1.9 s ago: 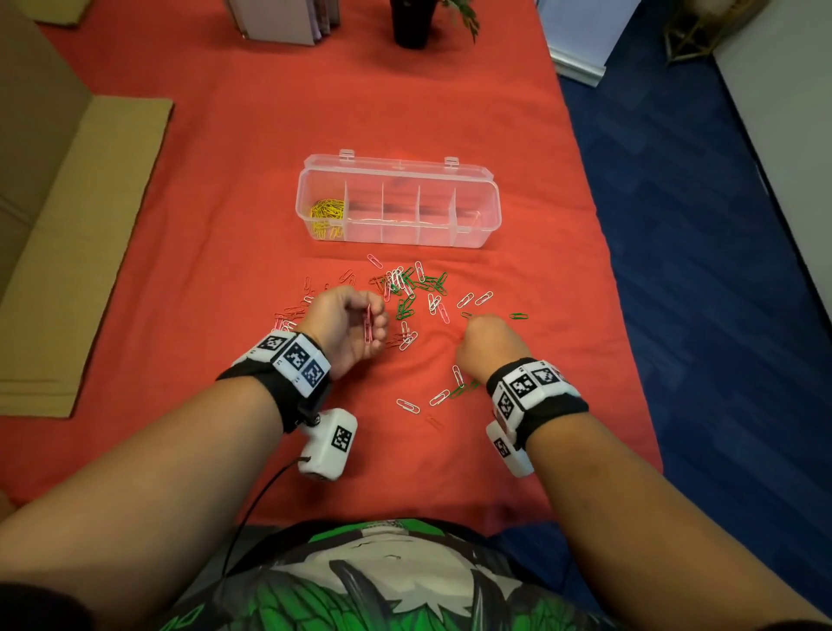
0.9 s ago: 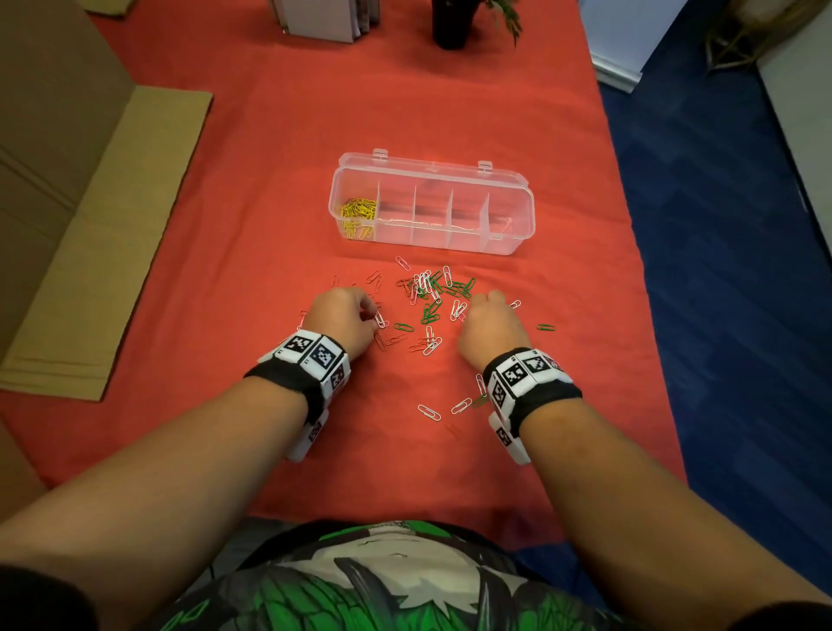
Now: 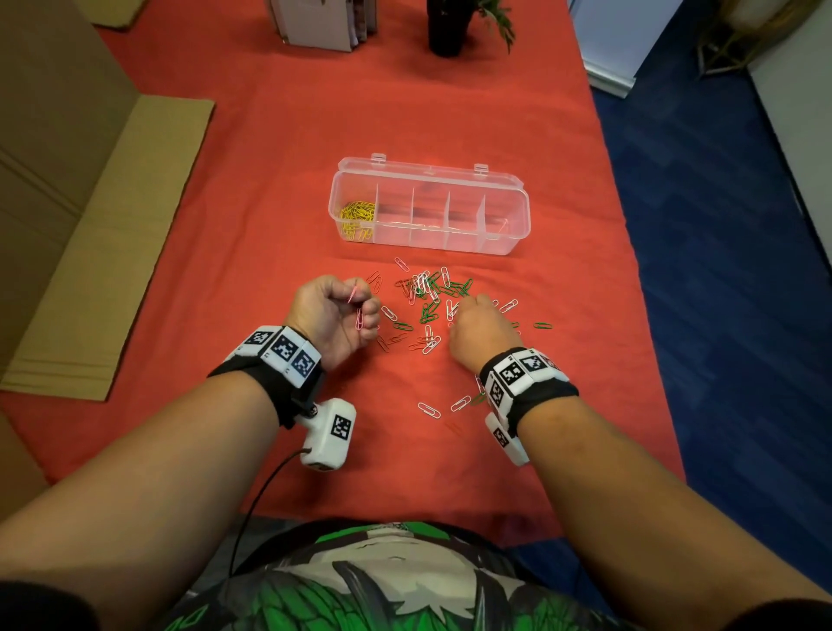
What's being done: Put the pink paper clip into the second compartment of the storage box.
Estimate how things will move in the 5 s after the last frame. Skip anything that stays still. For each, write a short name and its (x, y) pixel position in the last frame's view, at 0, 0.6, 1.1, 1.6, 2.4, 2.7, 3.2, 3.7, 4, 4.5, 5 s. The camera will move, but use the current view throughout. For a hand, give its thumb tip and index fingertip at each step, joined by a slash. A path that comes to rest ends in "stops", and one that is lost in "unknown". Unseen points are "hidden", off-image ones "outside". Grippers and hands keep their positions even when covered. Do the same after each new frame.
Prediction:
bunch of pink paper clips: (358, 314) (372, 290) (393, 216) stops
pink paper clip: (400, 264) (400, 264) (400, 264) (400, 264) (400, 264) (400, 264) (400, 264) (402, 265) (403, 265) (396, 264) (434, 335)
left hand: (353, 296)/(359, 300) (377, 262)/(389, 259) (381, 167)/(383, 164) (339, 283)/(346, 276) (361, 323)/(371, 318) (367, 324)/(363, 317) (367, 281)/(384, 284) (389, 263)/(413, 256) (389, 266)/(399, 253) (387, 261)/(387, 260) (443, 321)/(451, 320)
right hand: (457, 326)/(462, 314) (463, 292)/(452, 295) (480, 264)/(466, 242) (396, 190)/(379, 193) (408, 301)/(416, 287) (429, 289)/(440, 293) (490, 282)/(478, 279) (531, 325)/(524, 330) (518, 345)/(512, 332) (517, 320)/(513, 323) (539, 333)/(532, 323)

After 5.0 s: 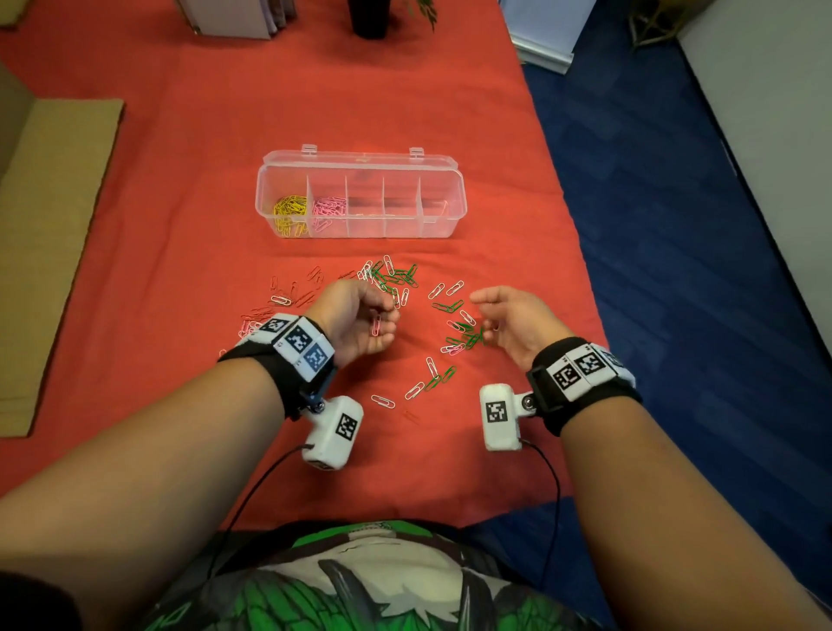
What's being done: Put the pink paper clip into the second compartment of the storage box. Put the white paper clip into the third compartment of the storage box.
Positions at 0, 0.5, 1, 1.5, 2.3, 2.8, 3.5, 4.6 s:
pink paper clip: (376, 325) (358, 311) (340, 297) (320, 281) hidden hidden hidden hidden
pink paper clip: (464, 319) (466, 319) (489, 282) hidden hidden hidden hidden hidden
left hand: (384, 309)/(390, 307) (447, 344)/(450, 336) (438, 343)/(442, 347) (316, 269)/(337, 258) (268, 218)/(283, 200) (291, 336)/(296, 325) (225, 367)/(228, 341) (229, 341)/(235, 329)
right hand: (483, 311)/(474, 302) (469, 325)/(467, 323) (491, 294)/(480, 275) (423, 257)/(412, 242) (357, 185)/(328, 180) (380, 238)/(367, 237) (322, 355)/(318, 355) (289, 341)/(272, 335)

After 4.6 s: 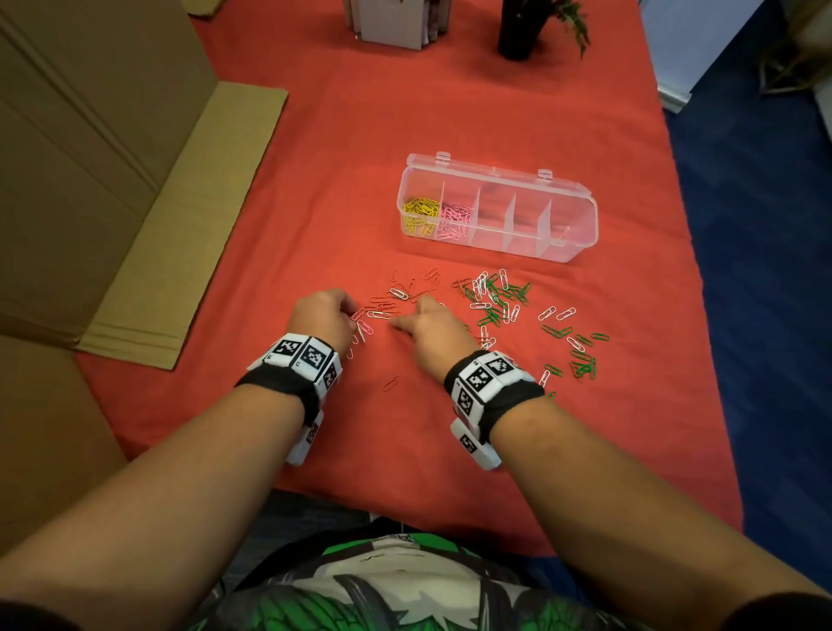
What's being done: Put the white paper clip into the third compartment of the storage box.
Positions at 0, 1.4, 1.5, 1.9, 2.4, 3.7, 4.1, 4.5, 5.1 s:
small bunch of pink paper clips: hidden (438, 301) (460, 285) (553, 255) hidden hidden hidden hidden hidden
left hand: (350, 323)/(356, 313) (376, 292)/(387, 288) (402, 277)/(412, 279) (457, 184)/(468, 180) (402, 245)/(415, 228) (472, 381)/(486, 381) (495, 339)/(485, 334) (442, 346)/(454, 340) (448, 361)/(452, 351)
right hand: (404, 334)/(387, 324) (440, 305)/(431, 303) (467, 287)/(455, 290) (542, 236)/(542, 240) (480, 185)/(462, 187) (533, 380)/(542, 361) (549, 355)/(533, 363) (573, 335)/(575, 323) (577, 339)/(578, 334)

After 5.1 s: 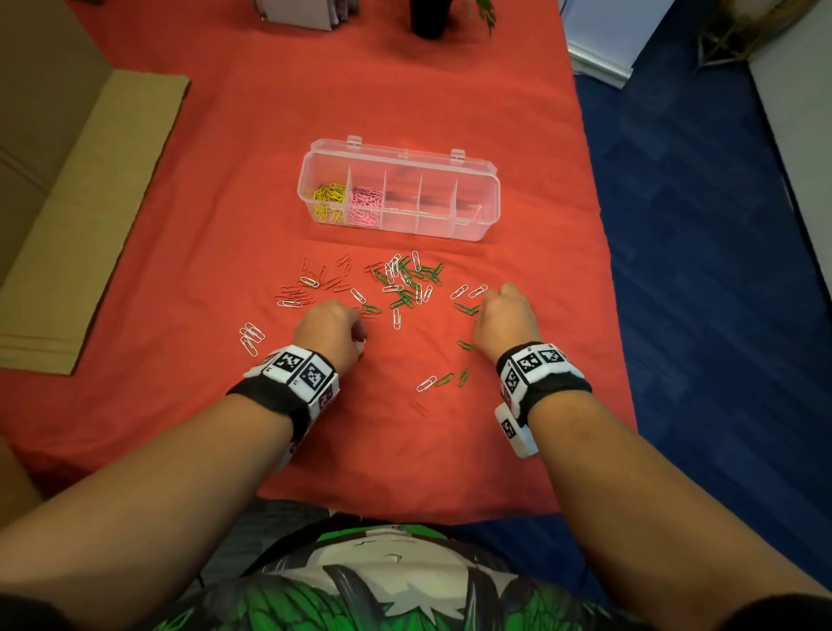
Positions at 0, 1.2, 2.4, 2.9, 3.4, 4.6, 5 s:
bunch of white paper clips: hidden (375, 319) hidden (423, 373) hidden hidden hidden
bunch of white paper clips: hidden hidden (459, 281) (489, 311) hidden hidden hidden
left hand: (359, 345)/(364, 335) (370, 301)/(380, 303) (417, 329)/(412, 350) (421, 368)/(411, 374) (365, 293)/(372, 298) (375, 319)/(372, 320) (380, 339)/(370, 336)
right hand: (486, 315)/(489, 310) (480, 297)/(477, 285) (462, 281)/(454, 277) (468, 292)/(465, 296) (422, 291)/(435, 278) (433, 304)/(415, 299) (422, 315)/(417, 303)

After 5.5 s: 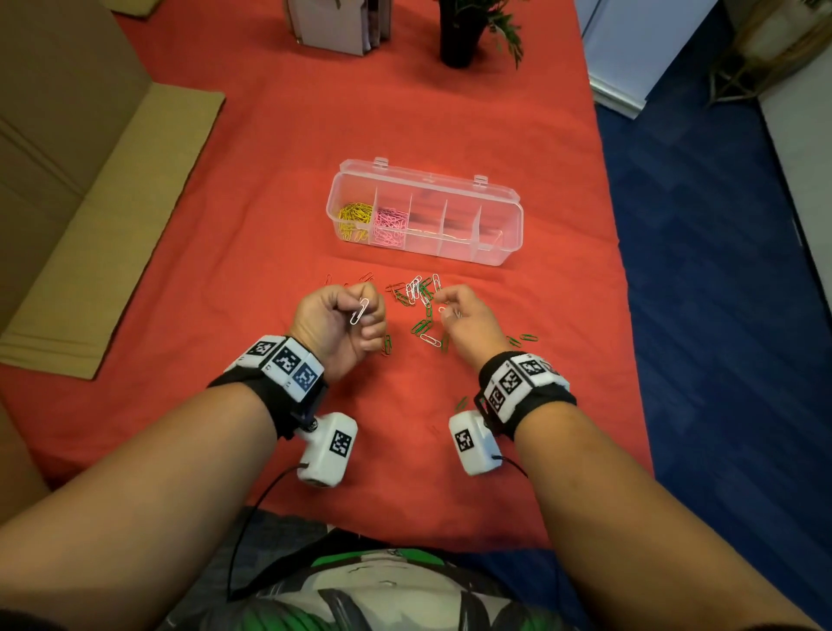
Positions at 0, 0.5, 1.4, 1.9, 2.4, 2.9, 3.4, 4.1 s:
bunch of white paper clips: (360, 311) (372, 319) (423, 227) stops
bunch of white paper clips: (450, 310) (459, 299) (475, 280) hidden hidden hidden hidden hidden
small bunch of white paper clips: hidden hidden hidden hidden hidden (334, 305) (333, 300) (364, 314)
left hand: (364, 309)/(365, 311) (379, 296)/(387, 304) (395, 208)/(395, 199) (330, 297)/(334, 283) (297, 309)/(319, 284) (322, 305)/(330, 302) (322, 296)/(327, 296) (354, 308)/(365, 300)
right hand: (445, 318)/(429, 307) (433, 343)/(436, 324) (473, 270)/(466, 259) (444, 218)/(429, 190) (455, 290)/(459, 284) (448, 287)/(450, 284) (444, 285)/(432, 280) (440, 292)/(435, 295)

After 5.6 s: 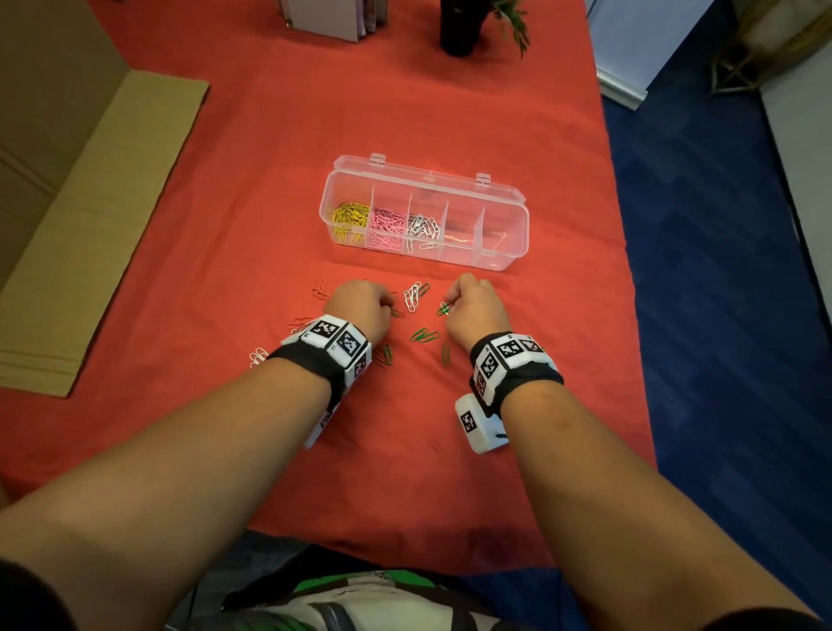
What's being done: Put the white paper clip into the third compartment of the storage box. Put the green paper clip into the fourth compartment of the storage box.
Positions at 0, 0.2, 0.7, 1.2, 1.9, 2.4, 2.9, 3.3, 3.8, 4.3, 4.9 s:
small bunch of white paper clips: hidden hidden hidden (376, 296) hidden hidden (397, 273) (407, 243) hidden hidden hidden
small bunch of white paper clips: (445, 307) hidden hidden hidden hidden hidden (467, 296) (478, 285) (464, 208) hidden hidden
left hand: (382, 303)/(392, 296) (365, 314)/(380, 308) (405, 306)/(403, 300) (378, 283)/(390, 285) (398, 273)/(403, 269) (404, 293)/(400, 289) (401, 277)/(401, 280) (415, 226)/(423, 223) (380, 233)/(382, 218) (251, 339)/(258, 308) (269, 373)/(266, 358)
right hand: (462, 310)/(448, 300) (452, 311)/(447, 299) (468, 297)/(465, 298) (450, 299)/(437, 298) (430, 309)/(435, 291) (443, 311)/(444, 295) (457, 283)/(448, 277) (478, 287)/(460, 264) (462, 222)/(446, 201) (377, 258)/(358, 253) (331, 334)/(327, 327)

